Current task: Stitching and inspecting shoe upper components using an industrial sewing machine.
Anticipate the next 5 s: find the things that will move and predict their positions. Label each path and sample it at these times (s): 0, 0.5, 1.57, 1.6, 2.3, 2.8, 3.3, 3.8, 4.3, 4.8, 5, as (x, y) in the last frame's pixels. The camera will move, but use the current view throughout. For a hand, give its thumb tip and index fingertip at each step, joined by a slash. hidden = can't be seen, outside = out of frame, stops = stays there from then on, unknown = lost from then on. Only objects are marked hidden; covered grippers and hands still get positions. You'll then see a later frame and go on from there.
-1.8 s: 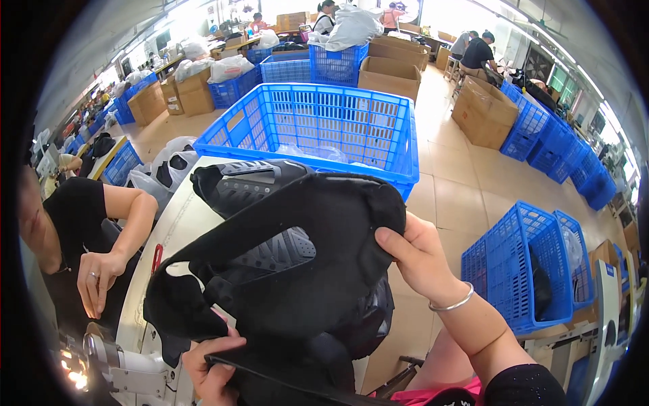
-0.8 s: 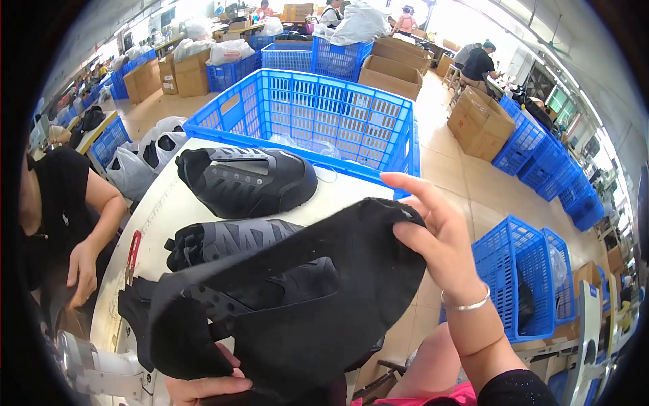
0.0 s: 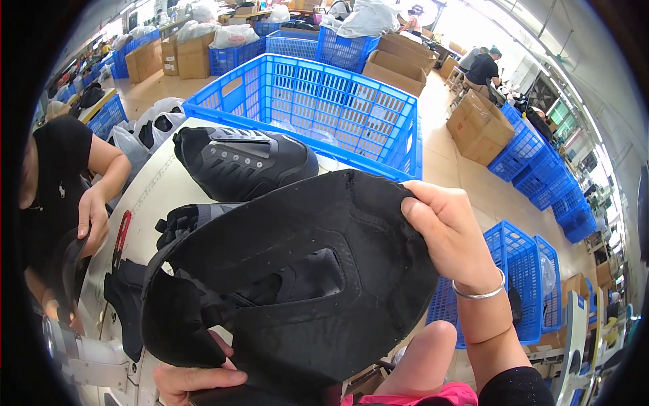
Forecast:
black shoe upper: (292, 279) (317, 137) (177, 191) (177, 191) (177, 191) (177, 191) (177, 191) (177, 191) hidden hidden hidden
black shoe upper: hidden (287, 389) (251, 388) (248, 405) outside outside outside (207, 18) (167, 163) (142, 187) (142, 187)
black shoe upper: hidden hidden hidden hidden hidden hidden hidden (287, 379) (316, 383) (247, 344) (244, 343)
left hand: outside/(235, 374) (242, 374)/(250, 340) (248, 348)/(252, 318) (247, 351)/(250, 320) (239, 359)/(237, 310) (234, 366)/(232, 314) (216, 365)/(224, 319) (281, 400)/(222, 337) outside/(254, 348) (244, 350)/(183, 288) (238, 347)/(176, 285)
right hand: (409, 204)/(398, 206) (425, 104)/(408, 99) (307, 264)/(266, 223) (310, 315)/(263, 264) (316, 315)/(292, 309) (318, 295)/(291, 295) (329, 290)/(296, 283) (323, 44)/(322, 28) (263, 128)/(242, 106) (272, 170)/(240, 140) (268, 191)/(234, 155)

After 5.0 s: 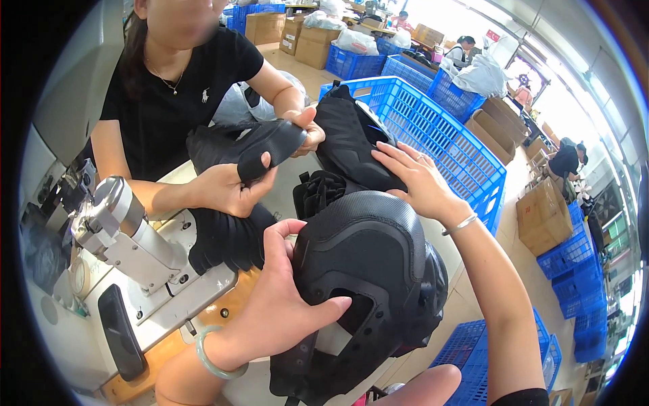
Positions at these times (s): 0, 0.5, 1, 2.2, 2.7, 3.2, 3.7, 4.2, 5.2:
black shoe upper: (353, 296) (259, 270) (275, 289) (272, 300) (213, 236) (265, 202) (326, 315) (334, 324) (321, 293)
left hand: (345, 298)/(308, 227) (307, 267)/(363, 278) (313, 249)/(329, 257) (308, 264)/(319, 247) (274, 236)/(335, 234) (357, 297)/(352, 263) (344, 291)/(325, 234) (340, 293)/(337, 282) (320, 248)/(302, 209)
right hand: (388, 194)/(376, 153) (379, 195)/(360, 141) (341, 203)/(331, 206) (332, 210)/(322, 212) (364, 254)/(354, 238) (402, 201)/(360, 200) (356, 275)/(338, 232) (352, 286)/(344, 264) (359, 267)/(361, 191)

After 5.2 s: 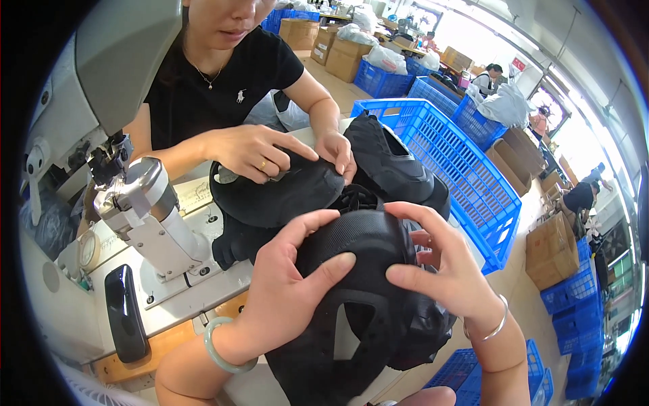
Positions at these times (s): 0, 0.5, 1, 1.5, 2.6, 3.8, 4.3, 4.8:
black shoe upper: (347, 299) (393, 342) (390, 344) (390, 343) (449, 218) (343, 229) stops
left hand: (354, 257)/(338, 219) (380, 315)/(382, 256) (377, 302)/(364, 290) (376, 306)/(361, 297) (345, 306)/(375, 261) (351, 294)/(379, 272) (353, 298)/(380, 274) (361, 300)/(378, 273)
right hand: (386, 278)/(394, 209) (397, 327)/(393, 267) (389, 314)/(394, 304) (387, 315)/(396, 304) (488, 180)/(469, 149) (427, 234)/(414, 190) (420, 232)/(411, 188) unknown

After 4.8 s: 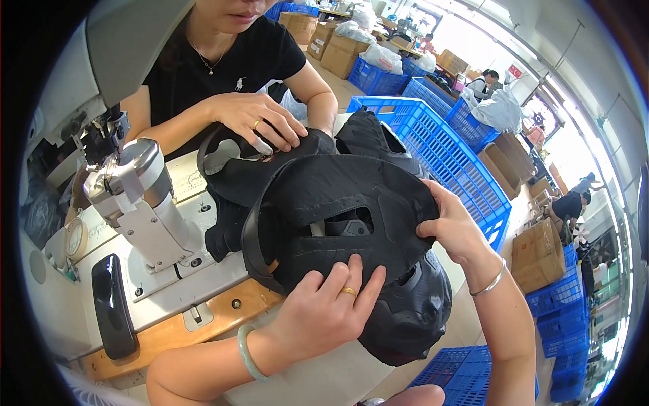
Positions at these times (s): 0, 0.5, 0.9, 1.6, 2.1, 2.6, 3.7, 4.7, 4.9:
black shoe upper: (340, 221) (339, 221) (353, 245) (412, 274) (416, 283) (383, 207) (339, 249) (334, 245) (334, 242)
left hand: (356, 294)/(373, 267) (355, 293)/(373, 266) (384, 338)/(402, 304) (351, 290)/(355, 256) (342, 302)/(355, 267) (309, 329)/(340, 253) outside stops

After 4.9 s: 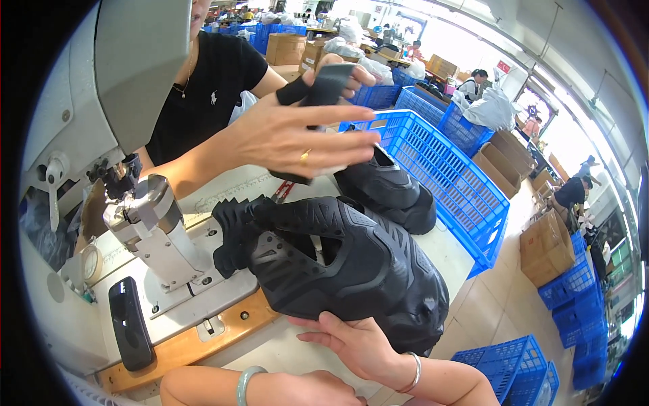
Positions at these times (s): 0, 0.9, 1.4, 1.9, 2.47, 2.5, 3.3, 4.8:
black shoe upper: (322, 256) (322, 257) (328, 256) (330, 255) (278, 128) (278, 128) (278, 128) (281, 176)
right hand: (323, 311)/(300, 308) (324, 312)/(304, 305) (324, 310)/(306, 322) (324, 310)/(303, 317) (317, 329)/(297, 310) (315, 334)/(295, 316) (307, 364)/(288, 345) (318, 151)/(304, 152)

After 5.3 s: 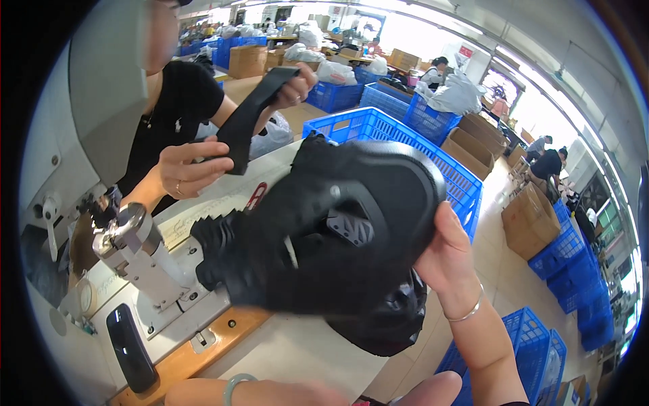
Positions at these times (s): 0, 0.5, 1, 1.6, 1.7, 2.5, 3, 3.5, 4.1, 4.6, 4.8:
black shoe upper: (330, 231) (450, 310) (414, 241) (380, 237) (372, 229) (348, 112) stops
left hand: outside (354, 344)/(351, 282) (346, 307)/(358, 283) (329, 287)/(328, 265) (314, 270)/(317, 251) (347, 304)/(358, 310) (358, 311)/(356, 318) (366, 322)/(356, 330) (365, 326)/(358, 334) unknown
right hand: (440, 200)/(403, 185) (497, 278)/(476, 256) (398, 340)/(386, 325) (359, 317)/(345, 300) (354, 298)/(342, 275) (376, 375)/(356, 365) (385, 363)/(365, 354) (387, 345)/(371, 341) stops

